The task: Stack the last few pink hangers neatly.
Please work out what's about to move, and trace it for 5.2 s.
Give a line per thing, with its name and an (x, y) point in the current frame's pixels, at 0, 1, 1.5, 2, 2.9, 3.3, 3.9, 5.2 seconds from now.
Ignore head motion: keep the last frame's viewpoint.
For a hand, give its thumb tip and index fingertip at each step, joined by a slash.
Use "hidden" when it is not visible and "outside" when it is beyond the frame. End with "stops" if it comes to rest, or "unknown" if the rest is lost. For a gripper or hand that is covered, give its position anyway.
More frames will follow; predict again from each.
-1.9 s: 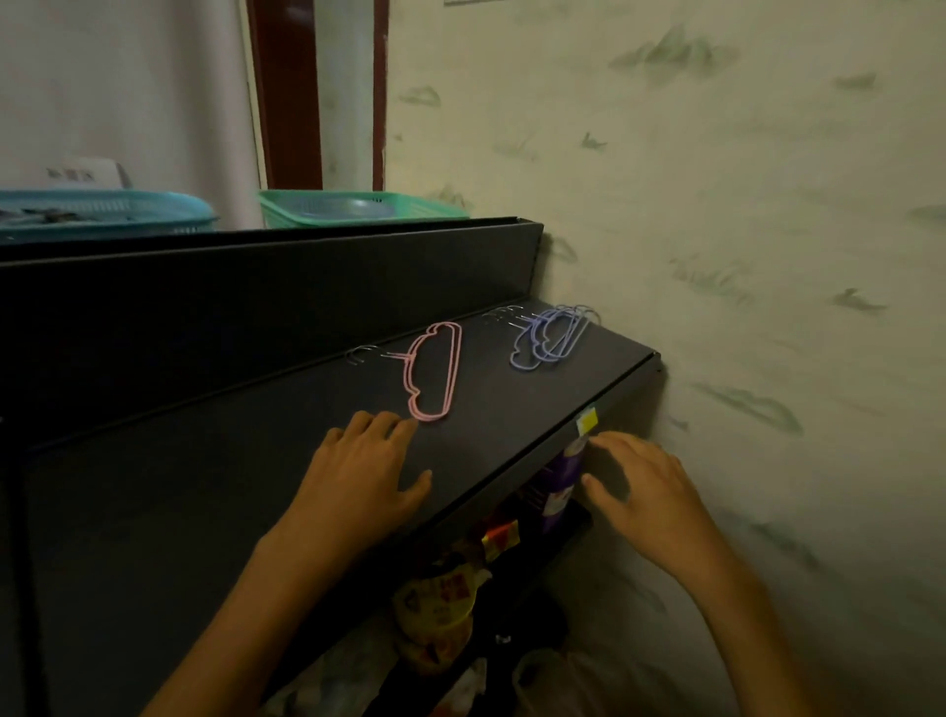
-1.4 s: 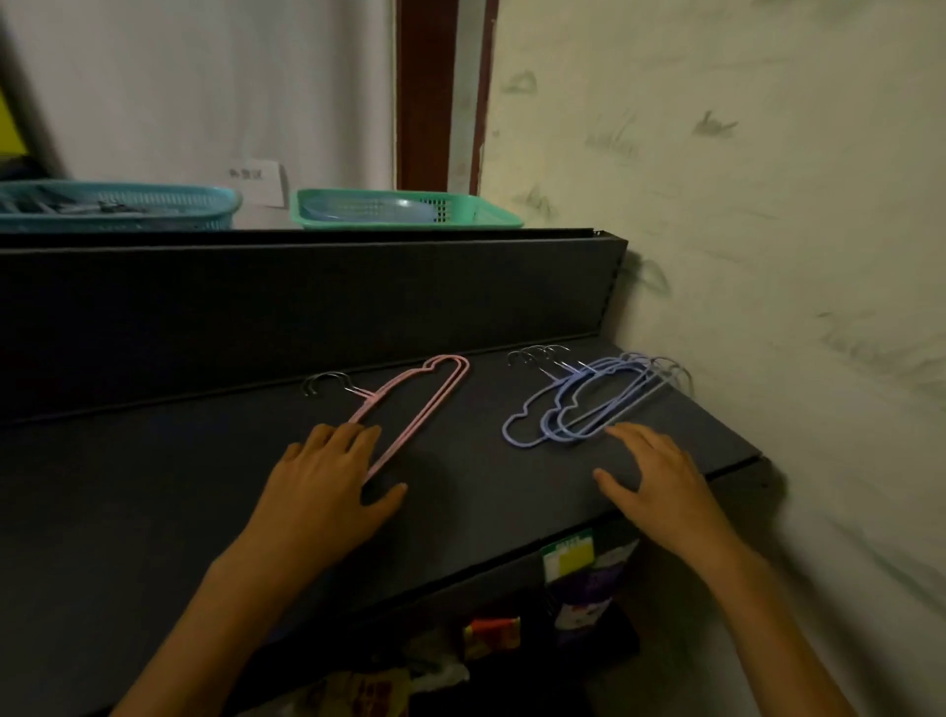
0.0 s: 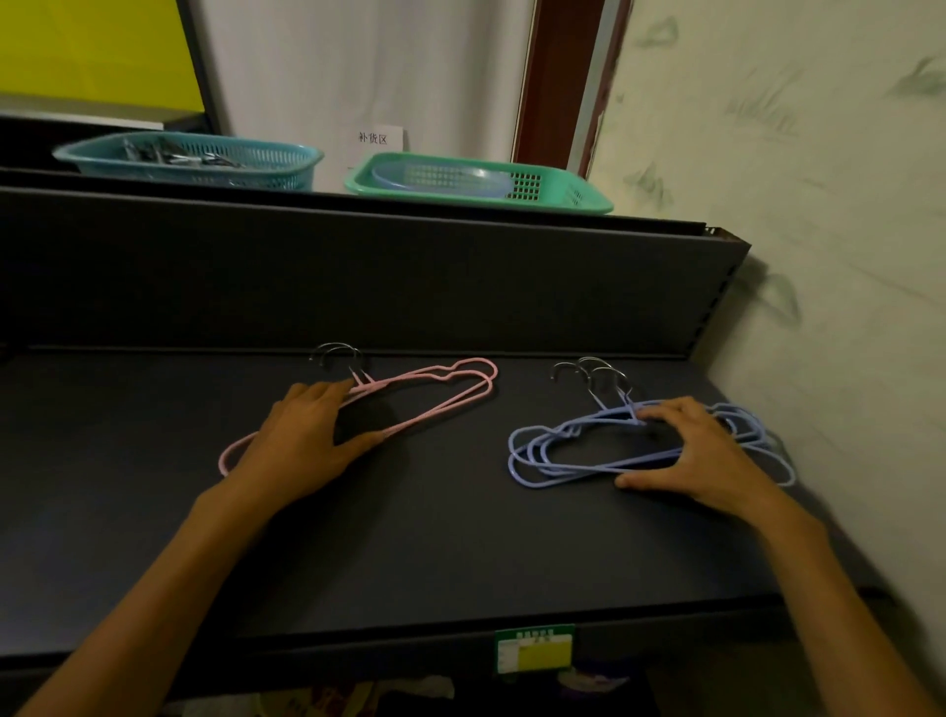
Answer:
pink hanger: (362, 415) (330, 446) (84, 505) outside outside outside outside outside
blue hanger: (645, 441) (645, 451) (504, 466) outside outside outside outside outside
left hand: (384, 433)/(358, 371) (359, 465)/(314, 399) (86, 558)/(52, 469) outside outside outside outside outside
right hand: (619, 483)/(631, 409) (624, 487)/(650, 413) (466, 517)/(513, 413) outside outside outside outside outside

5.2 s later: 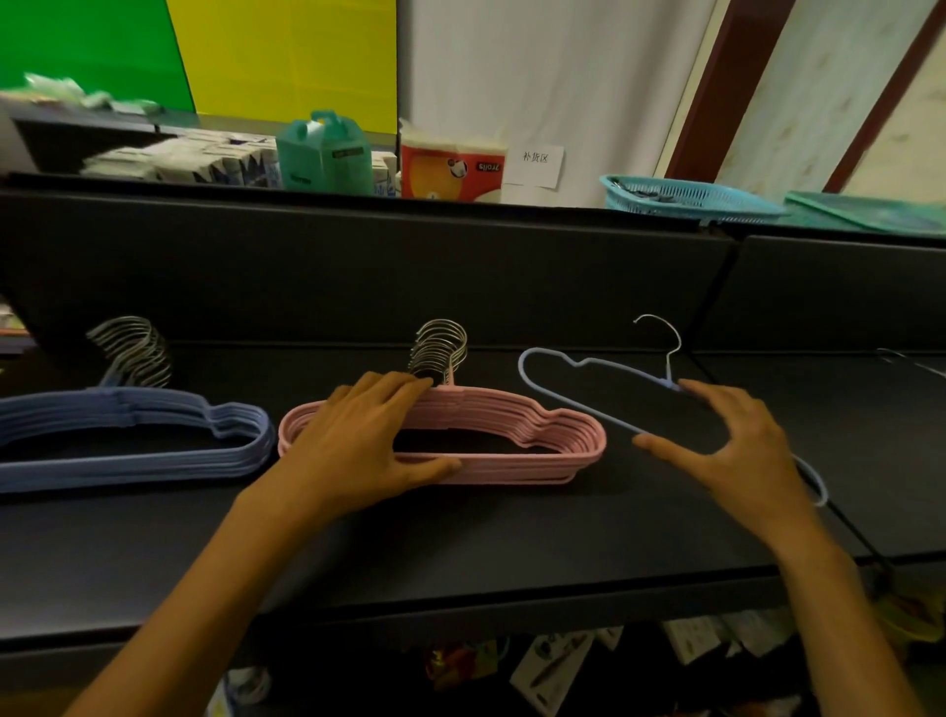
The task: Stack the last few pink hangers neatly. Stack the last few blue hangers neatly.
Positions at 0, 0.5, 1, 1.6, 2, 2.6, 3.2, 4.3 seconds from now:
blue hanger: (668, 417) (582, 409) (290, 406) (23, 427) (10, 429) (20, 429) outside hidden
left hand: (464, 457)/(439, 368) (316, 440)/(291, 371) outside outside outside outside outside outside
right hand: (645, 443)/(679, 379) (552, 448)/(587, 361) (261, 448)/(331, 347) (8, 461)/(103, 367) (2, 470)/(86, 370) (7, 470)/(100, 370) (188, 427)/(221, 372) outside

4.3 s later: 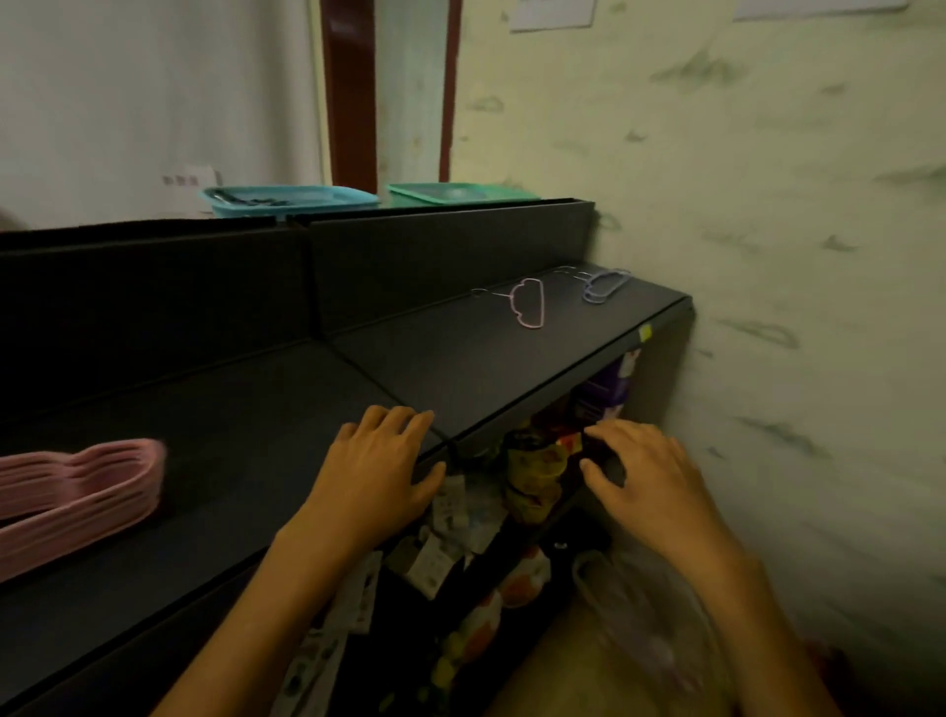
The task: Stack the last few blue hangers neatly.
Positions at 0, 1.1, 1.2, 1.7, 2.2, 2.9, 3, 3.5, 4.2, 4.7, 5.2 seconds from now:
pink hanger: (528, 302) (528, 302) (528, 302) (531, 300) (523, 307) (532, 298) (534, 296) (523, 318) (375, 488) outside outside
blue hanger: (605, 284) (605, 284) (605, 284) (606, 280) (603, 282) (607, 280) (609, 275) (591, 275) (469, 335) (222, 418) (118, 386)
left hand: (451, 457)/(437, 396) (571, 303)/(549, 277) (569, 299)/(545, 275) (554, 299)/(521, 287) (543, 311)/(512, 291) (554, 302)/(522, 276) (555, 301)/(525, 273) (546, 329)/(516, 297) (434, 476)/(340, 466) outside outside
right hand: (582, 460)/(585, 430) (631, 301)/(627, 287) (627, 295)/(621, 280) (618, 286)/(594, 268) (610, 289)/(591, 272) (611, 291)/(599, 269) (613, 287)/(602, 262) (599, 288)/(581, 262) (485, 360)/(446, 319) (221, 468)/(186, 387) (91, 432)/(112, 342)

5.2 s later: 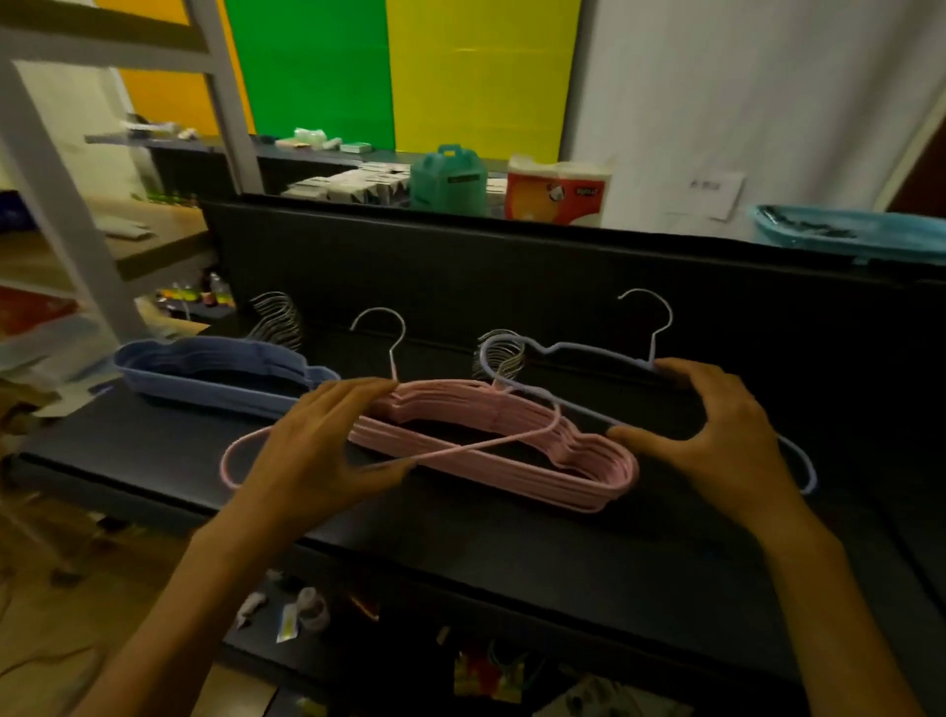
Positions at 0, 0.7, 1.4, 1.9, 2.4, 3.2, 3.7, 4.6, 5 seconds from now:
pink hanger: (392, 427) (464, 412) (470, 415) hidden hidden hidden hidden hidden hidden
blue hanger: (646, 402) (711, 454) (663, 435) (452, 383) (226, 356) (197, 356) (181, 354) hidden hidden
left hand: (410, 474)/(397, 378) (466, 449)/(492, 362) (433, 405)/(442, 340) (236, 406)/(235, 347) (81, 370)/(89, 317) (96, 355)/(113, 305) (133, 354)/(155, 304) (778, 656)/(790, 542) outside
right hand: (613, 435)/(656, 357) (667, 476)/(747, 421) (624, 463)/(695, 394) (420, 415)/(471, 341) (203, 381)/(260, 322) (182, 382)/(235, 327) (222, 364)/(262, 323) outside outside

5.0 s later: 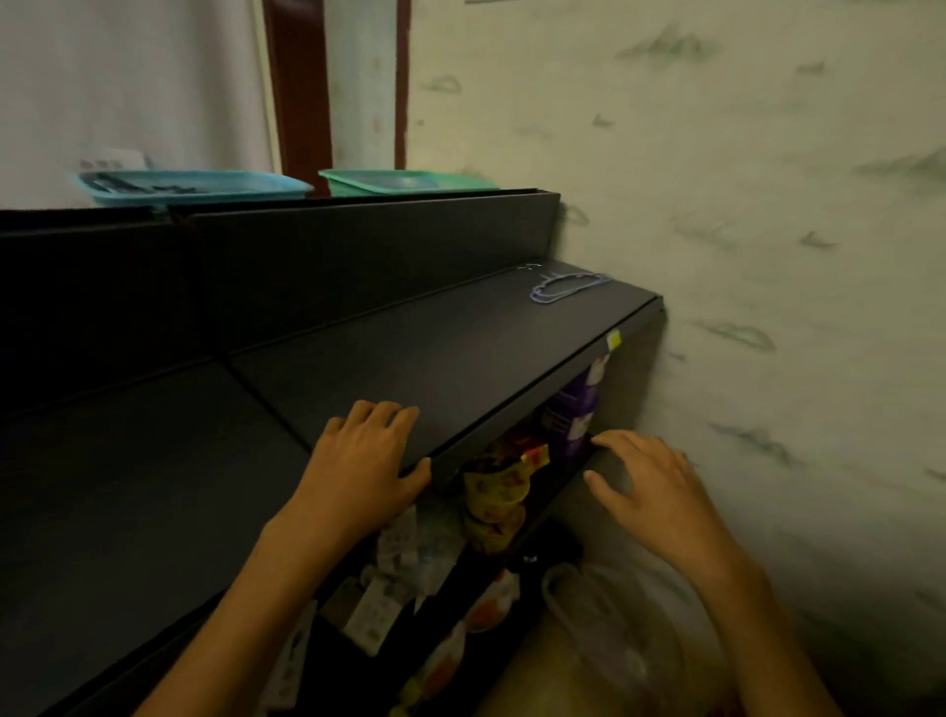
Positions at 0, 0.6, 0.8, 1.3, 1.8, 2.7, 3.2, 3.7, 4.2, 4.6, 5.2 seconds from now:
blue hanger: (568, 285) (568, 285) (568, 285) (568, 285) (568, 281) (524, 295) (518, 289) (495, 310) (364, 485) outside hidden
blue hanger: (572, 288) (572, 288) (572, 288) (572, 288) (572, 288) (561, 287) (569, 284) (546, 299) (444, 363) (157, 489) outside
left hand: (436, 454)/(420, 394) (533, 320)/(516, 287) (543, 301)/(523, 272) (576, 287)/(548, 267) (578, 285)/(556, 263) (542, 300)/(507, 282) (534, 306)/(500, 276) (524, 333)/(471, 309) (428, 551)/(280, 539) unknown
right hand: (590, 473)/(590, 442) (617, 327)/(616, 313) (610, 308)/(608, 293) (603, 284)/(597, 271) (606, 275)/(600, 264) (582, 285)/(557, 272) (582, 289)/(566, 269) (565, 309)/(542, 277) (477, 384)/(431, 332) (196, 540)/(136, 442) outside

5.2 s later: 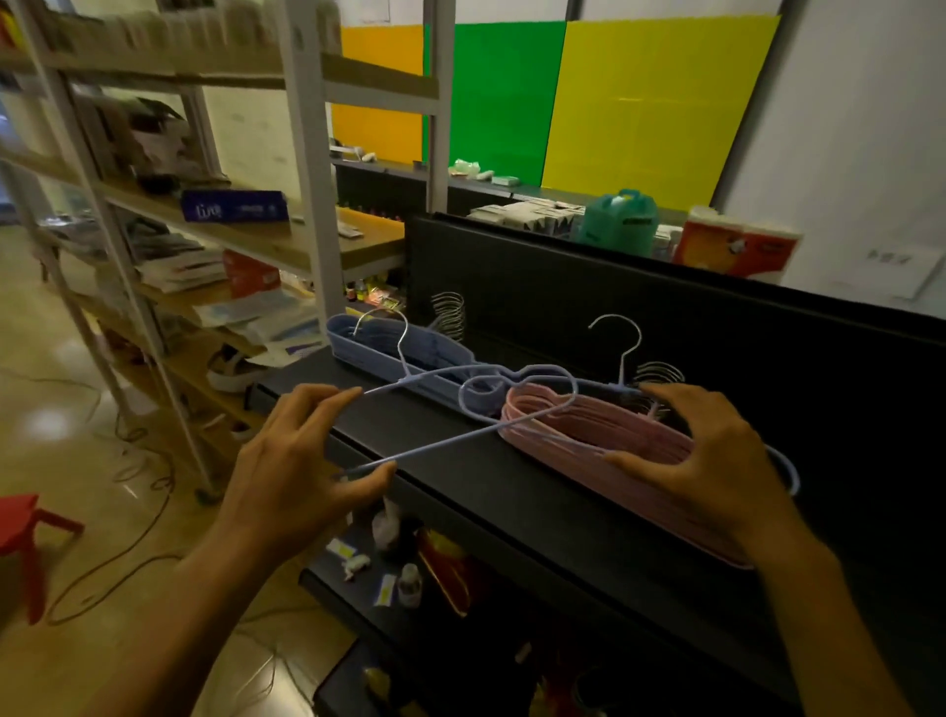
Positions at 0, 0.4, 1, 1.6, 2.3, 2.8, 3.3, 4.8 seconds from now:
blue hanger: (423, 417) (374, 335) (394, 323) (401, 330) (399, 335) (403, 338) (398, 337) hidden
blue hanger: (624, 423) (544, 371) (560, 363) (550, 352) (554, 363) (532, 352) (429, 336) (408, 343)
left hand: (394, 470)/(363, 387) (347, 372)/(350, 317) (362, 337)/(392, 299) (369, 346)/(395, 306) (364, 343)/(400, 309) (369, 353)/(398, 310) (326, 300)/(341, 267) (435, 399)/(447, 370)
right hand: (610, 464)/(643, 388) (507, 385)/(565, 345) (523, 372)/(589, 351) (520, 363)/(581, 338) (523, 371)/(586, 349) (500, 361)/(563, 336) (405, 346)/(451, 313) (535, 457)/(570, 441)

